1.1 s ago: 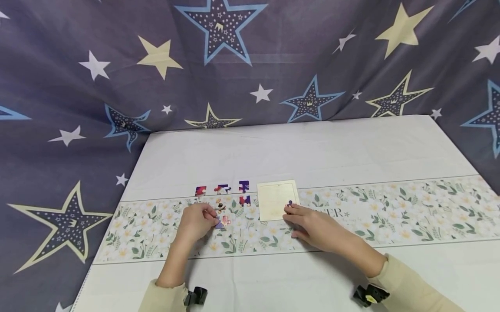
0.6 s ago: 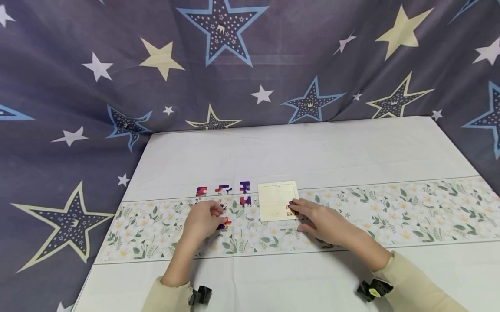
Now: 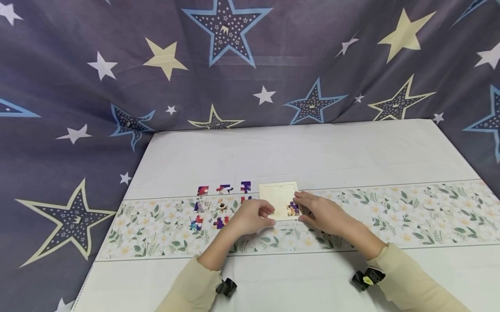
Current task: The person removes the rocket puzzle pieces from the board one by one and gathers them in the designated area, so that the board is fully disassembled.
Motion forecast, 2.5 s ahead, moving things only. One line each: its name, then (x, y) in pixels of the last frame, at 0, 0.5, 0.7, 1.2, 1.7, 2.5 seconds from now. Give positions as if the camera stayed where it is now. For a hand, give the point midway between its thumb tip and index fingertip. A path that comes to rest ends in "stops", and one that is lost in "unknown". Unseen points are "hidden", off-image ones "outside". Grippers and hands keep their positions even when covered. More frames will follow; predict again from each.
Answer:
left hand: (269, 217) (282, 212) (284, 212) (284, 210) (282, 206) unknown

